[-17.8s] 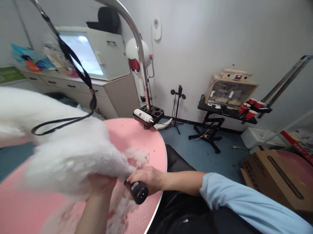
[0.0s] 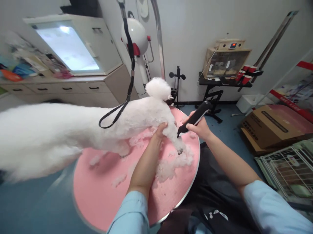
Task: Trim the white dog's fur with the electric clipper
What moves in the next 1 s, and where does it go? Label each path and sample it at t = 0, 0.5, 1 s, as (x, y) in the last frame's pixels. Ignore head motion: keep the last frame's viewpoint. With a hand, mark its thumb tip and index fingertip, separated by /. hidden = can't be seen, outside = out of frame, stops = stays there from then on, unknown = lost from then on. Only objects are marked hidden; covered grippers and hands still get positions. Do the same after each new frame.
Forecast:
left hand: (166, 123)/(174, 124) (161, 122)/(166, 123) (161, 123)/(167, 125)
right hand: (183, 129)/(187, 123) (187, 123)/(188, 119) (184, 126)/(183, 123)

